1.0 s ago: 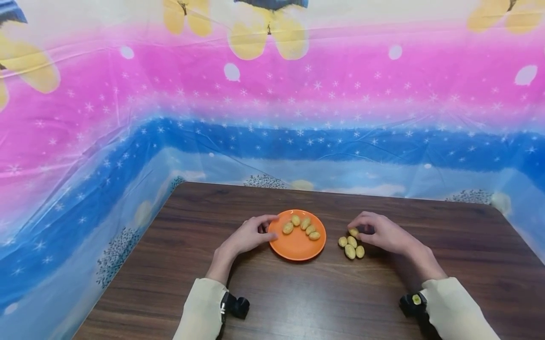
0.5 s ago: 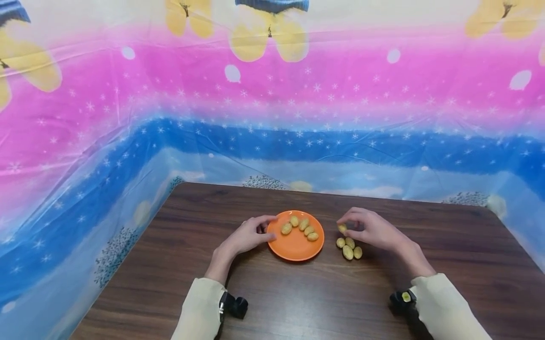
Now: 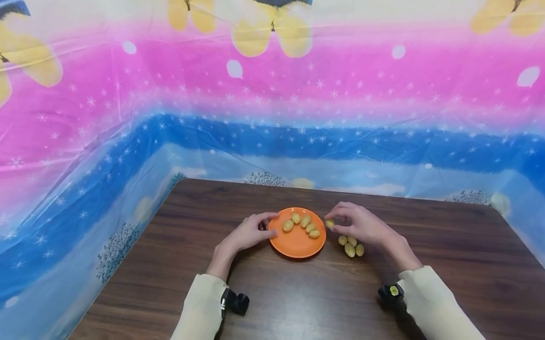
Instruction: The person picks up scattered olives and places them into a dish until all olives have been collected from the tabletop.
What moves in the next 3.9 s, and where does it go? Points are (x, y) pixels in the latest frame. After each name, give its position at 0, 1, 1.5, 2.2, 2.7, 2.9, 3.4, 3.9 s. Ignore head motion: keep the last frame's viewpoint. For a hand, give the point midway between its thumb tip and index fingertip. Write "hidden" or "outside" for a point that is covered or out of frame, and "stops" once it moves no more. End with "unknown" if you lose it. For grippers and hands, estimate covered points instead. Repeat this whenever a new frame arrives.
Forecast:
yellow-green olive: (330, 224) (300, 229) stops
right hand: (321, 221) (292, 226) (288, 229) (292, 225) (304, 224) (309, 224) (319, 227) (327, 230)

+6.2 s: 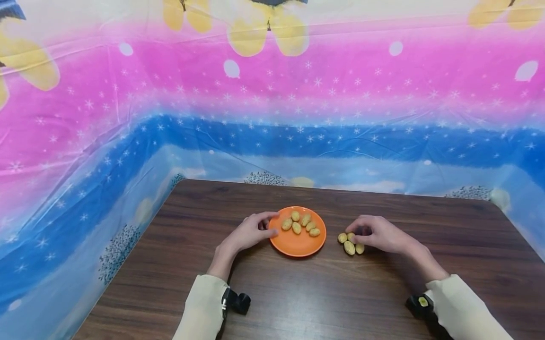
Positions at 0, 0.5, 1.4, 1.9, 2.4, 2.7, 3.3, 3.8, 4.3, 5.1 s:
yellow-green olive: (352, 237) (350, 234) (339, 232) (329, 230) (317, 230) (311, 232) (304, 234) stops
right hand: (339, 232) (339, 229) (329, 227) (318, 227) (307, 227) (301, 229) (295, 231) (293, 233) (298, 231) (313, 226)

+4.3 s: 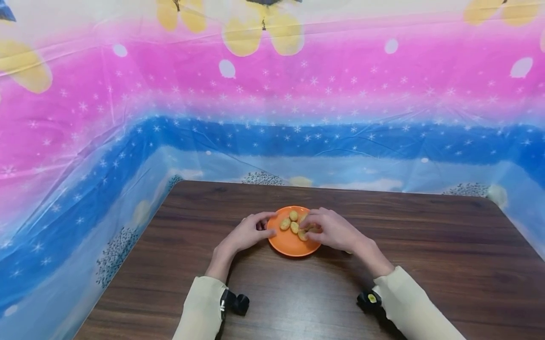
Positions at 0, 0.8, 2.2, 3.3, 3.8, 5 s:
yellow-green olive: (340, 238) (340, 238) (340, 238) (339, 236) (332, 234) (314, 240)
right hand: (296, 230) (312, 225) (329, 229) (330, 231) (323, 230) (306, 235)

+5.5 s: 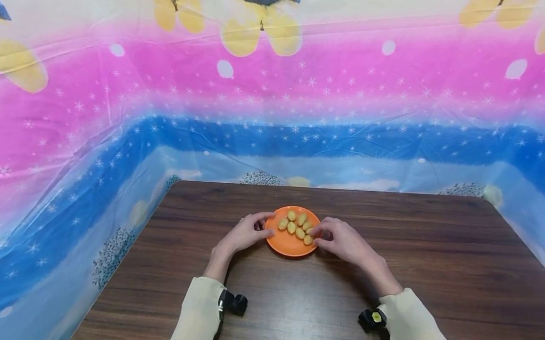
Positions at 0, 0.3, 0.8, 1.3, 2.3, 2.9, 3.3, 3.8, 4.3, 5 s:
yellow-green olive: (346, 249) (346, 249) (346, 249) (346, 249) (346, 249) (345, 247) (340, 243) (328, 239) (319, 236) (303, 231)
right hand: (305, 235) (309, 233) (316, 233) (322, 234) (331, 240) (333, 243) (328, 238) (317, 236) (308, 233) (293, 230)

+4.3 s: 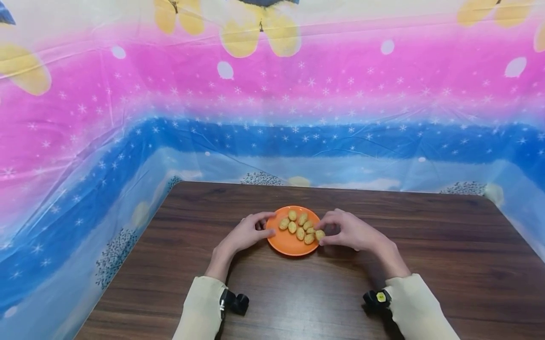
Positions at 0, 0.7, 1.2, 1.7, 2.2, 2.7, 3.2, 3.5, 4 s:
yellow-green olive: (320, 235) (304, 231) (291, 229) (284, 232) stops
right hand: (309, 233) (294, 229) (282, 228) (274, 232) (274, 232) (280, 228) (296, 227) (303, 229) (315, 232)

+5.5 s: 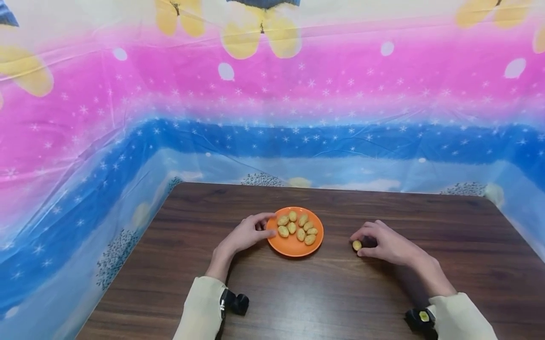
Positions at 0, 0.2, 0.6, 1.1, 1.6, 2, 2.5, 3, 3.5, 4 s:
yellow-green olive: (357, 246) (356, 244) (343, 239) (325, 235) (311, 233) (304, 235) (295, 237) (293, 241) stops
right hand: (344, 244) (343, 243) (332, 237) (315, 234) (303, 232) (297, 234) (288, 235) (286, 240) (289, 237) (301, 231)

